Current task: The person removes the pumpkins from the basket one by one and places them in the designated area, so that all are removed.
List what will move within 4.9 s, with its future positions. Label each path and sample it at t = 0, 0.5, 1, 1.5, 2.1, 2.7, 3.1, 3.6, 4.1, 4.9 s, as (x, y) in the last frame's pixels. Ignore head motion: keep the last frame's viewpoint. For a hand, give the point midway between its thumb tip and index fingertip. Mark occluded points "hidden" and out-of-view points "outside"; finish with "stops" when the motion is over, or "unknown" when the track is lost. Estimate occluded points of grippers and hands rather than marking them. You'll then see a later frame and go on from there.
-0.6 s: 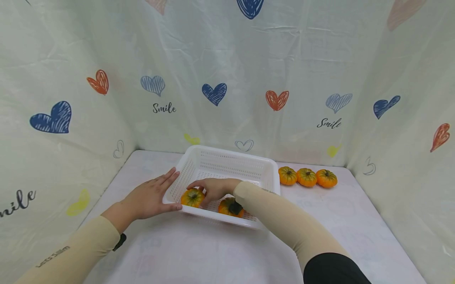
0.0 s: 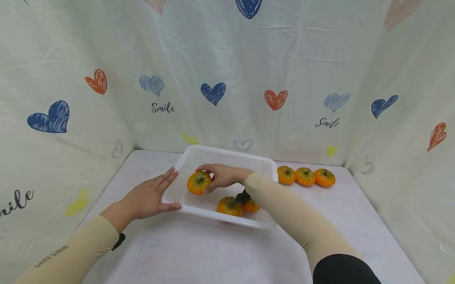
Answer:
small orange pumpkin: (199, 183) (219, 167) (255, 160) (291, 171) (297, 193) (292, 196) stops
right hand: (196, 184) (217, 168) (254, 160) (292, 172) (298, 193) (292, 195) stops

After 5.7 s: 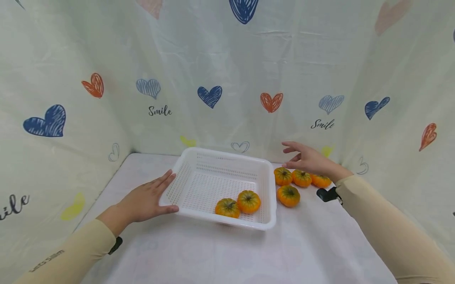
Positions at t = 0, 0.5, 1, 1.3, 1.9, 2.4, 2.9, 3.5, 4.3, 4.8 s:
small orange pumpkin: (227, 209) (227, 209) (227, 209) (227, 209) (226, 208) (221, 203) (215, 199) (215, 198) (214, 193) (216, 182)
right hand: (281, 156) (230, 164) (217, 181) (219, 191) (223, 205) (220, 200) (215, 195) (212, 199) (211, 195) (213, 184)

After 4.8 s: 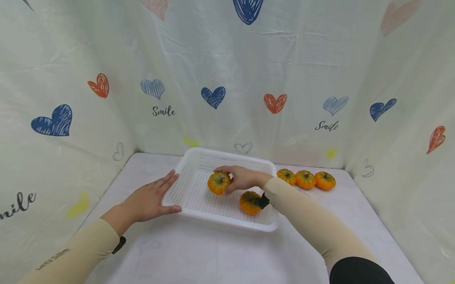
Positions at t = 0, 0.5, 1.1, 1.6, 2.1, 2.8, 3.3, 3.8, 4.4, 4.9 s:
small orange pumpkin: (219, 183) (225, 173) (252, 161) (282, 161) (306, 173) (315, 186) (316, 193) (313, 198) stops
right hand: (216, 184) (221, 174) (250, 162) (281, 162) (305, 171) (315, 187) (316, 194) (315, 199) stops

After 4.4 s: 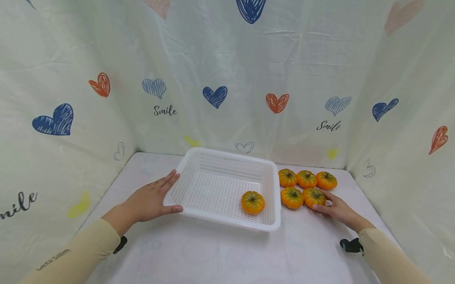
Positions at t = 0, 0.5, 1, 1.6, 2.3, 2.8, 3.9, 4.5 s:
right hand: (316, 200) (316, 200) (316, 200) (316, 201) (328, 198) (310, 166) (241, 188) (240, 197)

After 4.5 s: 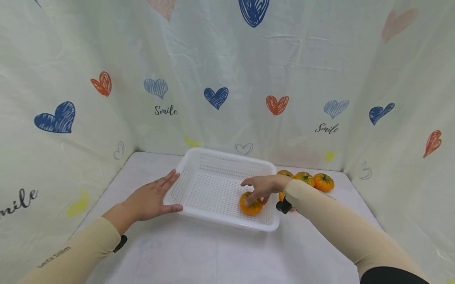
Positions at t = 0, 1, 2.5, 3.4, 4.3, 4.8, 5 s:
small orange pumpkin: (250, 204) (219, 197) (218, 196) (220, 185) (241, 171) (258, 168) (266, 170)
right hand: (240, 197) (217, 192) (214, 197) (216, 187) (237, 172) (255, 169) (264, 170)

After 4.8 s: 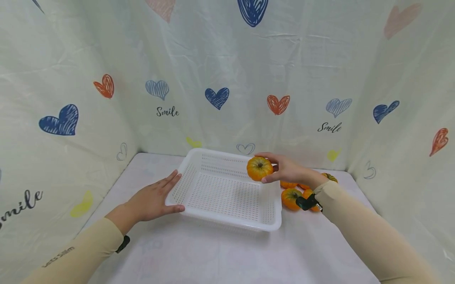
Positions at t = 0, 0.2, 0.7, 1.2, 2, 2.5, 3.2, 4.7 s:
small orange pumpkin: (259, 168) (268, 170) (293, 174) (309, 178) (327, 185) (335, 191) (343, 195) (337, 202)
right hand: (257, 169) (266, 170) (291, 173) (308, 178) (327, 184) (335, 191) (343, 196) (339, 202)

